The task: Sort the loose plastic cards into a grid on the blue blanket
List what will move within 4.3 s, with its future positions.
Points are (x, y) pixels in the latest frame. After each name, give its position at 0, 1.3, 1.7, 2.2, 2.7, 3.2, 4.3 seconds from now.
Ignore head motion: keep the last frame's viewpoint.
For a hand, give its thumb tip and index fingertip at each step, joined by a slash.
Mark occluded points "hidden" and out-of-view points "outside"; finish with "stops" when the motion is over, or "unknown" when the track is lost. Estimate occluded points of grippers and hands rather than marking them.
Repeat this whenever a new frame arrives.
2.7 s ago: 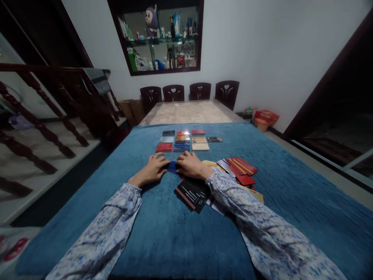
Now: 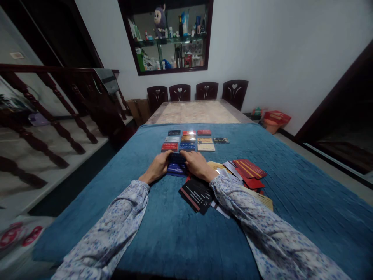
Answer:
blue plastic card: (177, 158) (181, 153) (185, 148) (187, 145) stops
left hand: (167, 162)/(174, 153) (173, 158)/(178, 147) (177, 154)/(181, 143) (179, 150)/(183, 143) stops
right hand: (187, 161)/(179, 153) (190, 158)/(186, 147) (192, 153)/(190, 145) stops

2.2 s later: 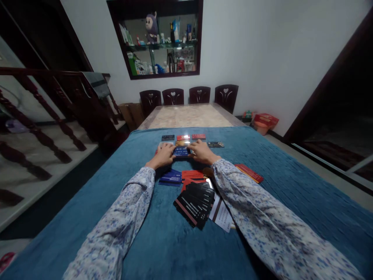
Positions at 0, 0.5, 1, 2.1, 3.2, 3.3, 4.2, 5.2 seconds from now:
pale lavender plastic card: (221, 214) (221, 214) (221, 214) (221, 214) (221, 214) (221, 214) (227, 198) (223, 183)
left hand: (174, 156)/(178, 149) (175, 156)/(178, 150) (175, 156)/(178, 150) (174, 157)/(178, 150) (187, 160)/(194, 154) (189, 162)/(196, 155) (222, 202)/(224, 178) (213, 172)/(219, 172)
right hand: (189, 156)/(187, 150) (189, 155)/(188, 150) (188, 156)/(187, 151) (188, 157)/(187, 151) (204, 162)/(200, 156) (206, 163)/(201, 157) (219, 174)/(215, 171) (221, 176)/(218, 174)

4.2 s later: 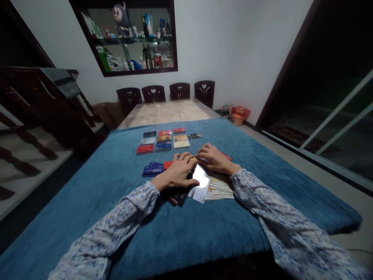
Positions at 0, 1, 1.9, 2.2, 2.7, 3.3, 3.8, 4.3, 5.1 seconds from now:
pale lavender plastic card: (200, 177) (197, 167) (197, 162) (197, 159) (195, 157) (191, 154) (183, 150) stops
left hand: (200, 184)/(200, 164) (192, 161)/(198, 160) (191, 166)/(192, 165) (190, 166)/(190, 165) (188, 162)/(188, 163) (182, 155)/(182, 158) (176, 152)/(177, 154) (174, 154)/(179, 151) (174, 152)/(179, 147)
right hand: (196, 161)/(194, 160) (199, 162)/(197, 161) (196, 170)/(199, 163) (201, 166)/(201, 163) (200, 159)/(199, 160) (197, 151)/(195, 154) (191, 150)/(188, 148) (193, 152)/(188, 147) (192, 152)/(186, 144)

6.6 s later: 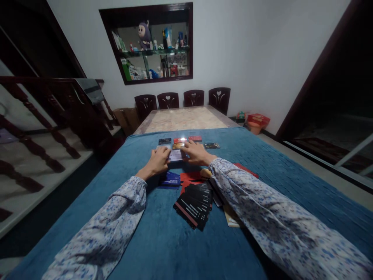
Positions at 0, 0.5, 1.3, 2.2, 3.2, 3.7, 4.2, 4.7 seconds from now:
pale lavender plastic card: (175, 156) (166, 149) stops
left hand: (167, 162)/(173, 154) (157, 156)/(163, 148) (156, 152)/(161, 147) (156, 153)/(160, 151) (153, 154)/(161, 148) (156, 153)/(162, 145) (176, 165)/(182, 160) (195, 182)/(202, 178)
right hand: (184, 160)/(181, 153) (174, 153)/(173, 149) (169, 151)/(169, 148) (169, 151)/(169, 149) (169, 150)/(169, 146) (176, 149)/(174, 147) (195, 159)/(192, 155) (211, 171)/(209, 167)

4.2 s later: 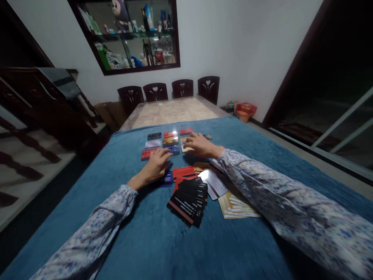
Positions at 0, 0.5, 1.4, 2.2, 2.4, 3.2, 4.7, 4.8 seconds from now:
black plastic card: hidden hidden hidden hidden (156, 174) (175, 166) (162, 174) (161, 174)
bunch of black cards: (188, 200) (188, 200) (195, 195) (190, 184) (189, 181) (158, 186) stops
bunch of pale lavender cards: (213, 184) (213, 184) (217, 193) (213, 184) (212, 183) hidden (208, 159) (208, 159)
bunch of cream and gold cards: (237, 205) (237, 205) (236, 204) hidden hidden hidden (217, 172) (217, 172)
left hand: (167, 162)/(173, 156) (188, 178)/(195, 173) (192, 179)/(197, 168) (194, 183)/(196, 167) (191, 169)/(192, 163) (166, 175)/(170, 164) (158, 186)/(163, 182) (158, 186)/(162, 183)
right hand: (187, 153)/(183, 150) (204, 164)/(202, 161) (222, 216)/(207, 184) (197, 180)/(192, 166) (196, 174)/(193, 164) (184, 166)/(182, 158) (169, 179)/(169, 178) (168, 179)/(169, 179)

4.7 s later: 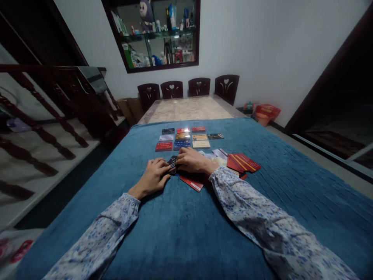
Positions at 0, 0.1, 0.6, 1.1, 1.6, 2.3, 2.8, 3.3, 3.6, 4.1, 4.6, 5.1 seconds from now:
black plastic card: (173, 164) (172, 165) (170, 165) (169, 162) (167, 160) (168, 157) (170, 155) (170, 154) (171, 151) (169, 146) (167, 139) (168, 133)
left hand: (169, 174)/(173, 171) (168, 174)/(172, 172) (162, 168)/(169, 167) (162, 165)/(168, 162) (159, 166)/(162, 157) (158, 163)/(161, 155) (160, 164)/(163, 150) (161, 162)/(164, 148) (162, 158)/(167, 146) (161, 152)/(165, 143) (160, 145)/(165, 138) (160, 139)/(164, 133)
right hand: (178, 169)/(178, 169) (178, 169)/(178, 170) (174, 160)/(175, 164) (178, 158)/(173, 157) (179, 159)/(173, 154) (179, 163)/(171, 151) (179, 158)/(173, 149) (180, 158)/(173, 147) (178, 157)/(174, 146) (176, 152)/(174, 145) (175, 144)/(174, 139) (175, 137)/(174, 134)

